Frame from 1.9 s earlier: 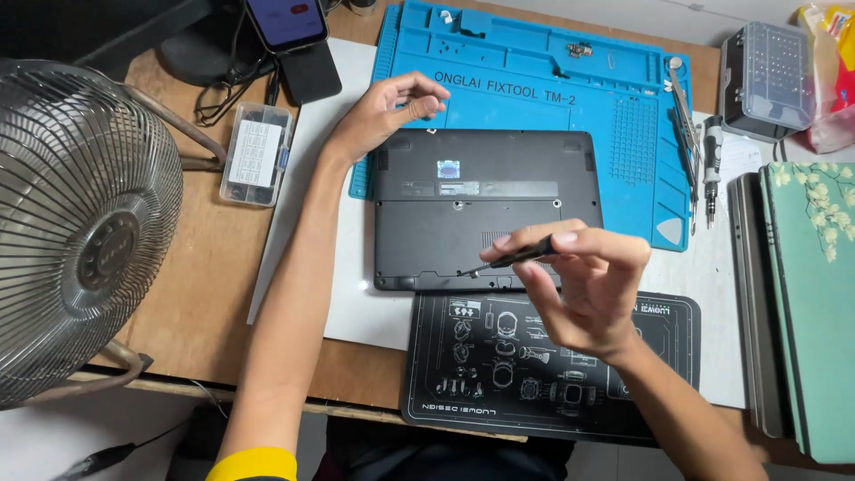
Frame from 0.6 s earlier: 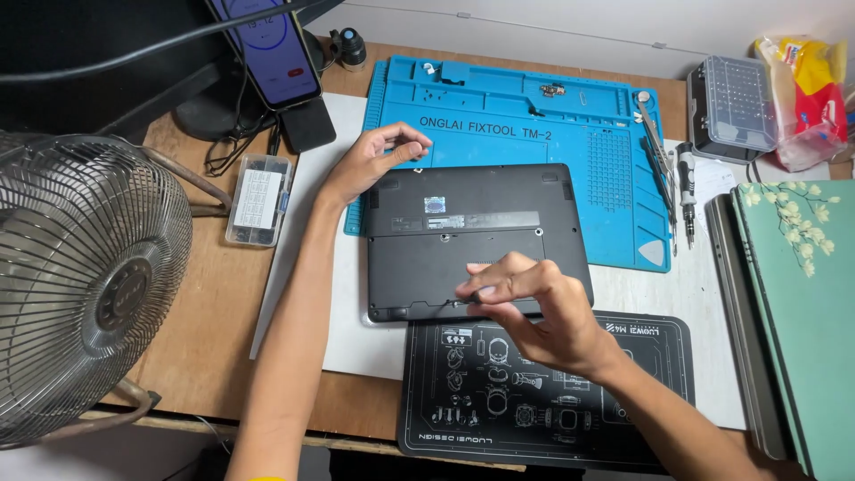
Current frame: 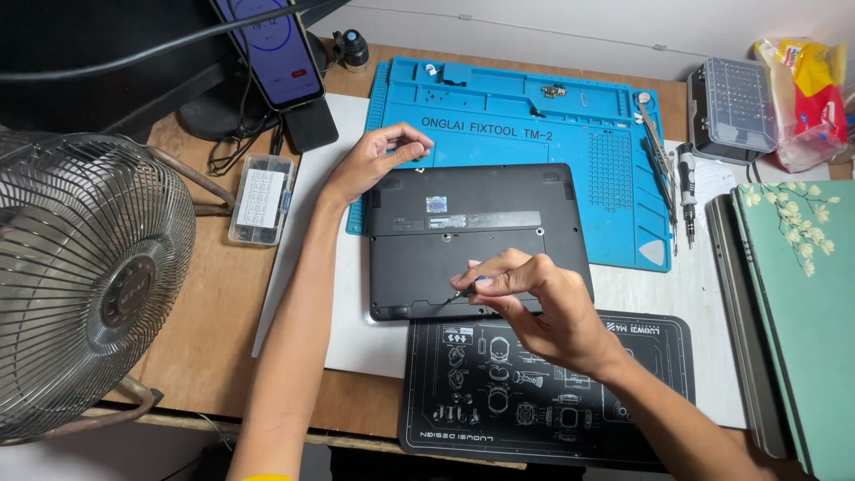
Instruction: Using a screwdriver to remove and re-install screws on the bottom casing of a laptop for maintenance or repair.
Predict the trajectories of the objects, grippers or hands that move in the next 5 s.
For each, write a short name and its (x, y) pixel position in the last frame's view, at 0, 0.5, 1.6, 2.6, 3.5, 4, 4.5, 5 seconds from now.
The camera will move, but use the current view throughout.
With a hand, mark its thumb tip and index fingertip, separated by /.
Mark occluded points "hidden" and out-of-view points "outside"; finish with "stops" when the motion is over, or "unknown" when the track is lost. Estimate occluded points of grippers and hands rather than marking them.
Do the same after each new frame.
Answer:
black precision screwdriver: (466, 290) (472, 295) (643, 200) (596, 207) (554, 204) (472, 210) (450, 201) (462, 200)
left hand: (426, 144)/(434, 144) (428, 144)/(436, 147) (428, 148)/(434, 154) (428, 148)/(434, 147) (430, 148)/(434, 150) (430, 150)/(434, 152) (427, 145)/(432, 148) (455, 208)/(480, 199)
right hand: (475, 297)/(481, 288) (472, 305)/(483, 288) (661, 195)/(703, 183) (599, 201)/(648, 181) (575, 194)/(625, 171) (474, 211)/(500, 184) (457, 186)/(462, 172) (454, 192)/(485, 163)

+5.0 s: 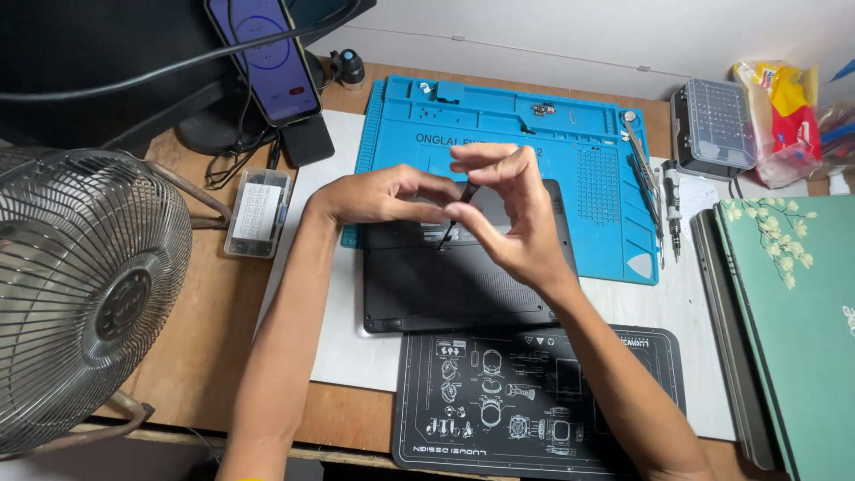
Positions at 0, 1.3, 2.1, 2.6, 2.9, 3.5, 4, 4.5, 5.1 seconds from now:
black precision screwdriver: (457, 214) (450, 212) (446, 209) (447, 214) (454, 205) (487, 183) (496, 164) (549, 142) (569, 137)
left hand: (450, 221)/(474, 212) (460, 238)/(464, 222) (456, 242)/(454, 227) (445, 258)/(442, 246) (437, 256)/(439, 249) (439, 243)/(441, 238) (445, 226)/(442, 229) (460, 185)/(455, 192) (446, 121)/(444, 128)
right hand: (449, 207)/(479, 179) (447, 218)/(466, 192) (443, 220)/(457, 188) (448, 210)/(456, 179) (461, 202)/(476, 167) (514, 153)/(539, 134) (506, 152)/(550, 122) (573, 123)/(632, 99) (593, 117)/(655, 90)

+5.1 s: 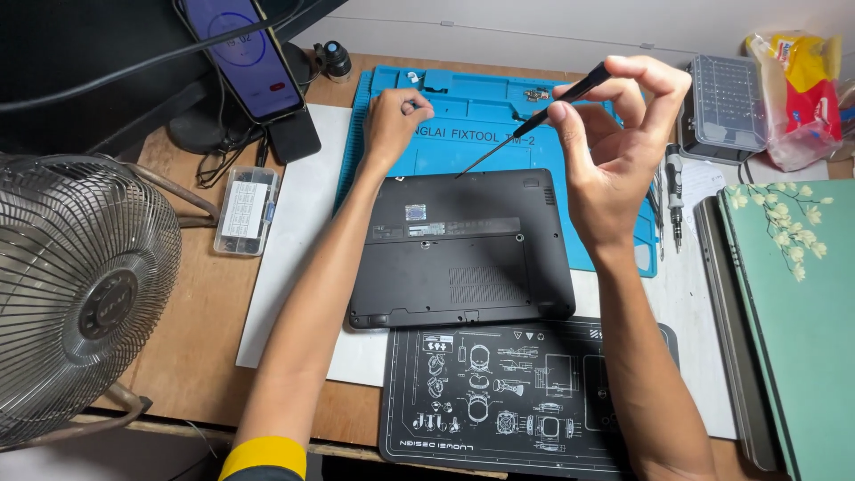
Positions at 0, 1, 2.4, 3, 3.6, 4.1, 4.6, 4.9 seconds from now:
black precision screwdriver: (532, 123) (441, 136) (401, 125) (467, 118) (487, 118) (491, 117) (494, 122) (487, 118)
left hand: (433, 109)/(431, 116) (427, 101)/(431, 98) (405, 129)/(423, 117) (470, 131)/(481, 125) (487, 130)/(499, 129) (503, 137)/(487, 133) (501, 137)/(505, 129) (497, 137)/(492, 132)
right hand: (558, 101)/(617, 69) (459, 115)/(478, 96) (396, 105)/(414, 85) (458, 89)/(474, 77) (481, 86)/(510, 81) (498, 91)/(498, 40) (498, 91)/(513, 86) (491, 93)/(502, 85)

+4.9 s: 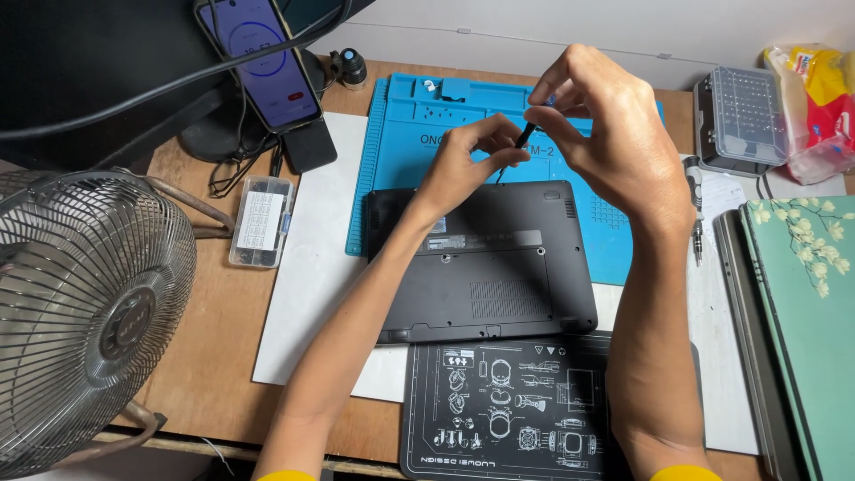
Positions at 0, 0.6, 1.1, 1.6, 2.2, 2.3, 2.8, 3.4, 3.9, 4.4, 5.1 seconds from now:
left hand: (531, 155)/(525, 150) (532, 161)/(528, 153) (528, 159)/(529, 149) (532, 157)/(534, 150) (526, 152)/(545, 154) (526, 150)/(547, 145) (527, 152)/(533, 150) (525, 147)/(526, 150) stops
right hand: (532, 113)/(546, 107) (534, 115)/(550, 110) (537, 115)/(549, 109) (536, 116)/(550, 114) (529, 121)/(564, 113) (532, 116)/(558, 85) (527, 99)/outside (518, 72)/outside (497, 73)/outside (493, 68)/outside (492, 72)/outside

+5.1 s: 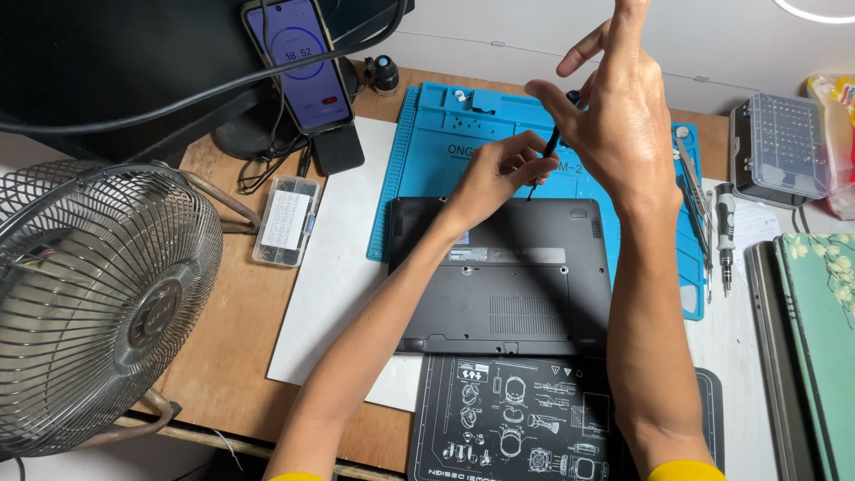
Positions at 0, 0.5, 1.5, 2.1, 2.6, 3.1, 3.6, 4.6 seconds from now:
black precision screwdriver: (552, 143) (552, 143) (506, 130) (394, 157) (395, 163) (395, 162) (405, 156) (398, 166)
left hand: (555, 165)/(554, 165) (555, 165)/(554, 167) (513, 154)/(484, 162) (396, 184)/(402, 176) (398, 186)/(406, 180) (398, 190)/(399, 190) (401, 192)/(402, 193) (381, 179)/(395, 175)
right hand: (532, 89)/outside (534, 90)/outside (508, 138)/(495, 15) (388, 150)/(396, 128) (386, 154)/(394, 133) (390, 150)/(395, 136) (397, 141)/(418, 128) (392, 148)/(399, 131)

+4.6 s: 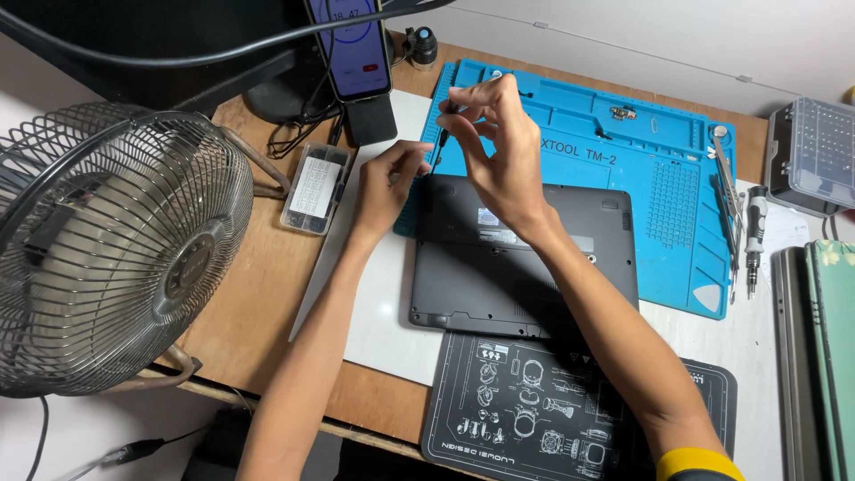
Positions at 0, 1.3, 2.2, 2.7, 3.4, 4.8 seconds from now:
black precision screwdriver: (442, 139) (480, 218) (620, 305) (681, 330) (682, 340) (686, 337)
left hand: (420, 152)/(432, 150) (424, 159)/(444, 154) (443, 176)/(454, 175) (445, 176)/(458, 174) (445, 176)/(457, 174) (518, 237)/(524, 232)
right hand: (445, 117)/(455, 100) (497, 204)/(519, 179) (653, 314)/(715, 316) (721, 331)/(770, 345) (683, 347)/(760, 351) (688, 345)/(762, 345)

